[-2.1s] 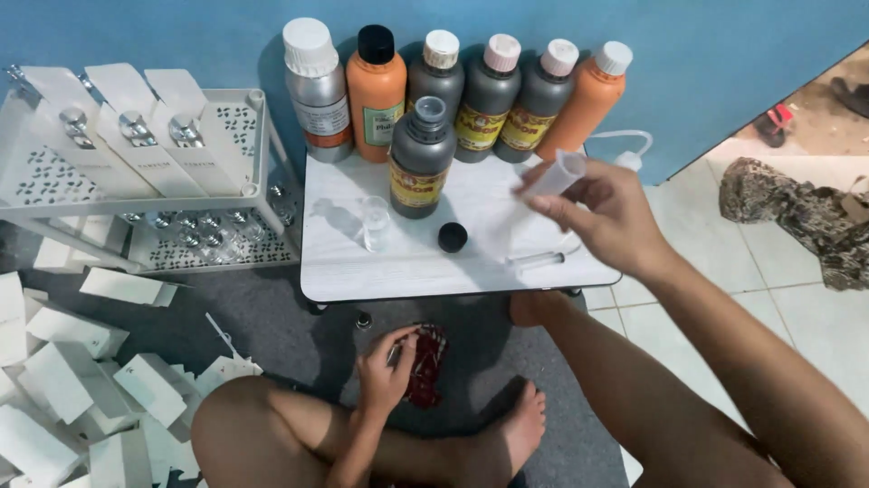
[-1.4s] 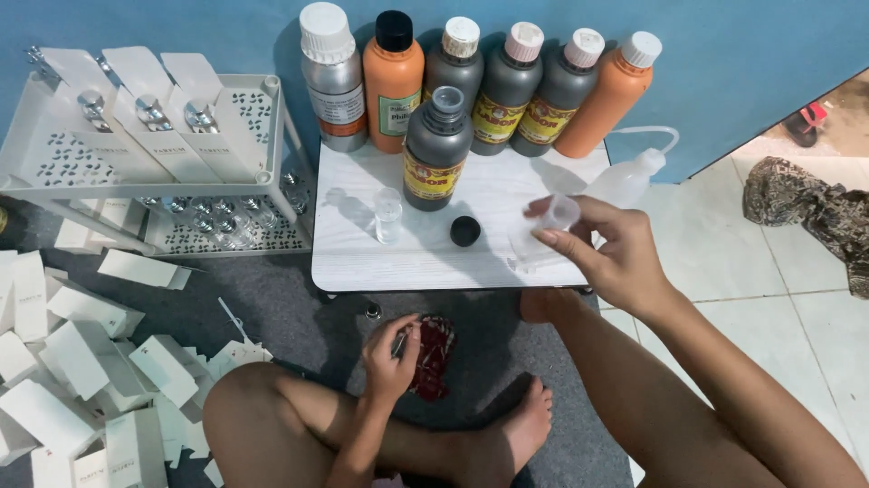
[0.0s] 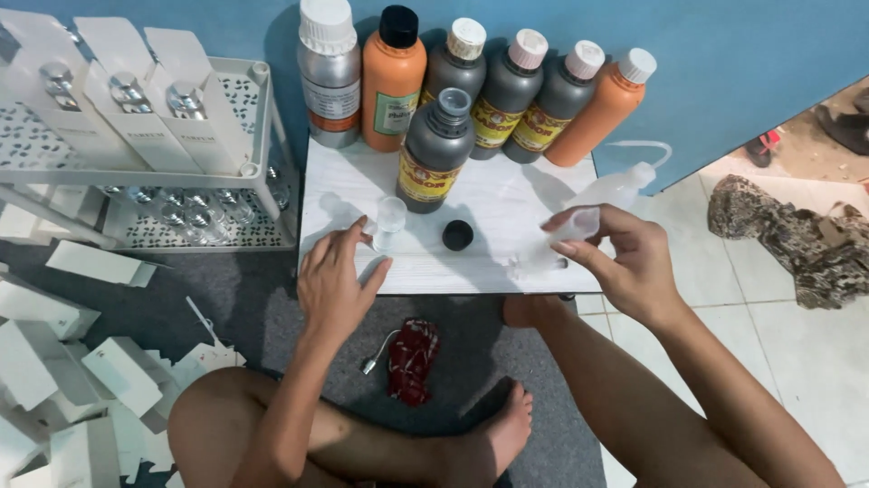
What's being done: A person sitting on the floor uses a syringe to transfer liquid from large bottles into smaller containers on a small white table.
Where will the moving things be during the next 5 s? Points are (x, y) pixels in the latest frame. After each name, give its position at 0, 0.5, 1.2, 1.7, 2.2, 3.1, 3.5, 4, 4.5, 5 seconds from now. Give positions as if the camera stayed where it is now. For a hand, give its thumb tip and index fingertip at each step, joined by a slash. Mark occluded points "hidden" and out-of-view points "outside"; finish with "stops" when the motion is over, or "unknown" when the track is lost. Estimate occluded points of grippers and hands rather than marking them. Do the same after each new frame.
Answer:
translucent plastic measuring cylinder: (557, 241) (567, 279) (559, 224) (553, 261) (554, 284) (547, 272) (535, 231) (543, 240) (552, 253) (558, 264)
left hand: (388, 260)/(364, 219) (389, 262)/(364, 215) (388, 261)/(371, 219) (391, 264)/(375, 226) stops
right hand: (549, 248)/(551, 228) (550, 254)/(563, 244) (565, 241)/(571, 208) (551, 258)/(558, 241) (552, 255)/(559, 238) (542, 251)/(547, 223) (535, 258)/(534, 228) (537, 260)/(539, 229) (559, 253)/(554, 226) (561, 233)/(559, 213)

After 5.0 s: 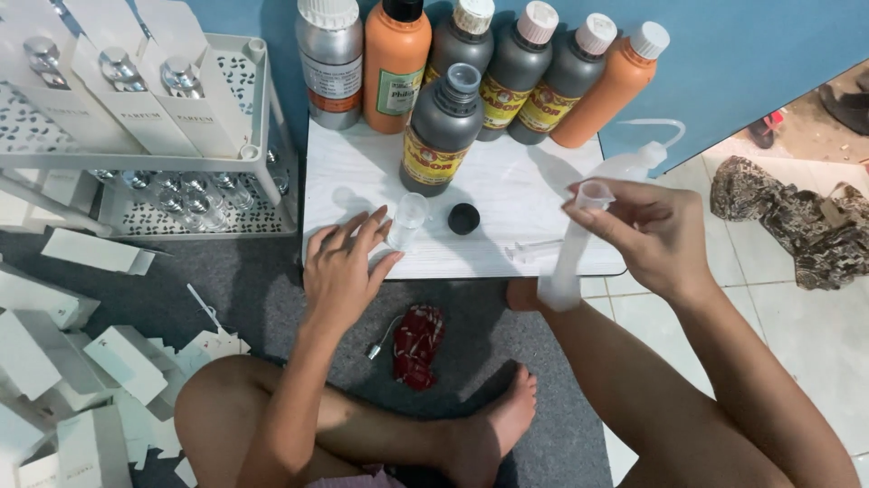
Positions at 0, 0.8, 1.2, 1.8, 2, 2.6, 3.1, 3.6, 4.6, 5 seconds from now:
translucent plastic measuring cylinder: (574, 244) (573, 240) (573, 213) (577, 195) (578, 234) (586, 248) (543, 190) (517, 169) (477, 206) (484, 209)
left hand: (400, 247)/(381, 209) (400, 248)/(380, 208) (400, 248)/(381, 209) (401, 248)/(382, 209) (400, 248)/(381, 207) (403, 249)/(388, 214) (401, 247)/(388, 222) (396, 248)/(389, 220) (401, 258)/(345, 216) (390, 251)/(362, 241)
right hand: (579, 211)/(576, 191) (603, 201)/(606, 174) (600, 199)/(616, 182) (597, 206)/(609, 182) (599, 208)/(610, 176) (630, 176)/(588, 171) (529, 191)/(509, 127) (495, 172)/(490, 114) (466, 213)/(453, 185) (470, 218)/(457, 188)

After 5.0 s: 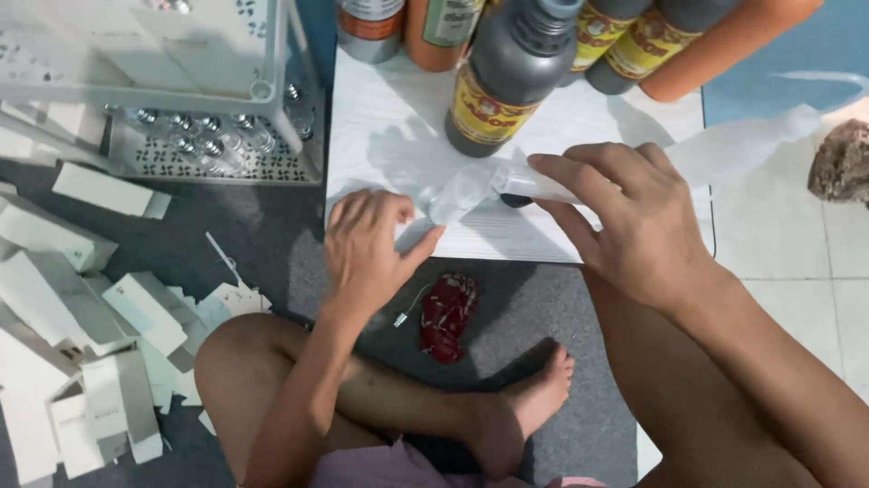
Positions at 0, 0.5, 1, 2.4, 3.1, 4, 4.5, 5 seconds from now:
left hand: (437, 224)/(405, 211) (446, 225)/(433, 191) (484, 222)/(447, 148) (454, 228)/(435, 184) (455, 226)/(437, 196) stops

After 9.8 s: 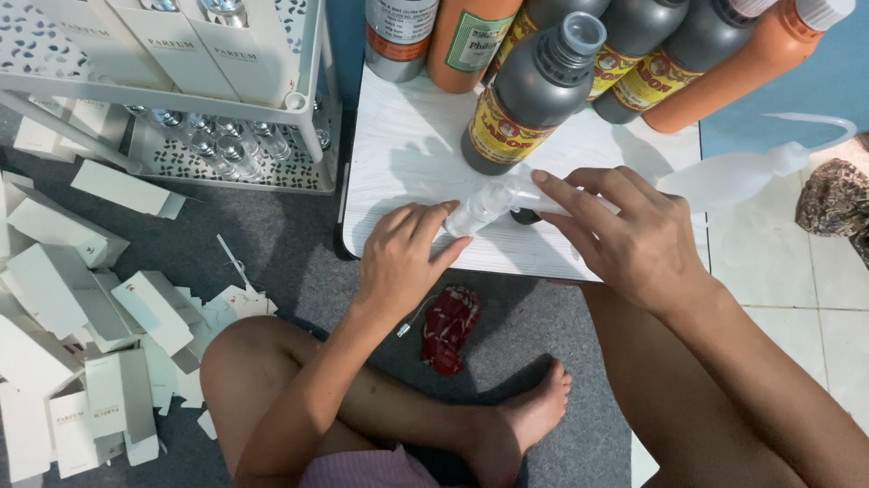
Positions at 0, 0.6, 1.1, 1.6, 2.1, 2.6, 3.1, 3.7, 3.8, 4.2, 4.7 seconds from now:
translucent plastic measuring cylinder: (577, 203) (580, 200) (549, 207) (561, 197) (586, 198) (589, 197) (589, 198) (589, 198) (581, 201) (551, 209) (554, 211)
right hand: (554, 206)/(544, 173) (522, 225)/(536, 166) (496, 228)/(510, 190) (542, 197)/(530, 162) (534, 193)/(538, 151) (529, 194)/(537, 150) (529, 196)/(537, 149) (532, 193)/(537, 150) (528, 198)/(535, 155) (487, 223)/(506, 193) (493, 224)/(510, 189)

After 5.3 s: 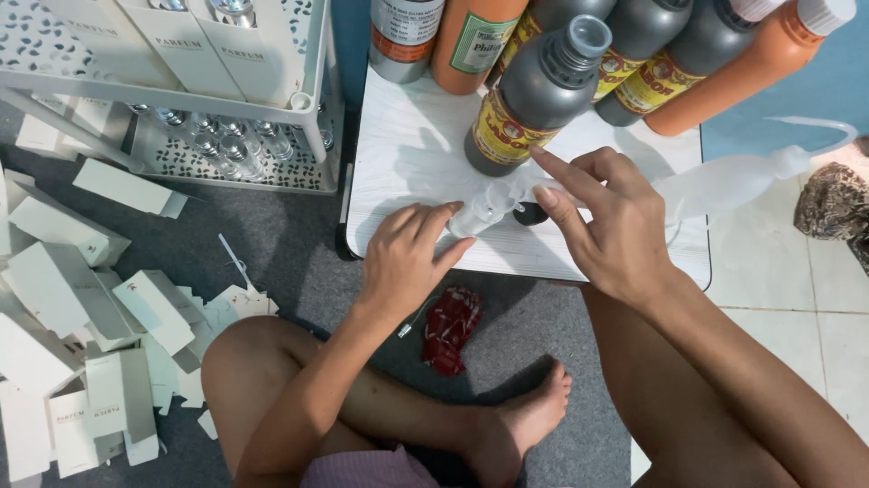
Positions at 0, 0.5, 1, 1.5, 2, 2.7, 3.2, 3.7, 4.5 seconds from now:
translucent plastic measuring cylinder: (587, 198) (590, 199) (590, 199) (592, 198) (592, 198) (594, 196) (593, 193) (555, 202) (556, 202)
right hand: (541, 187)/(536, 154) (537, 188)/(534, 155) (535, 191)/(534, 155) (534, 193)/(534, 156) (535, 191)/(533, 154) (536, 190)/(536, 152) (541, 186)/(536, 145) (498, 225)/(518, 181) (495, 222)/(518, 183)

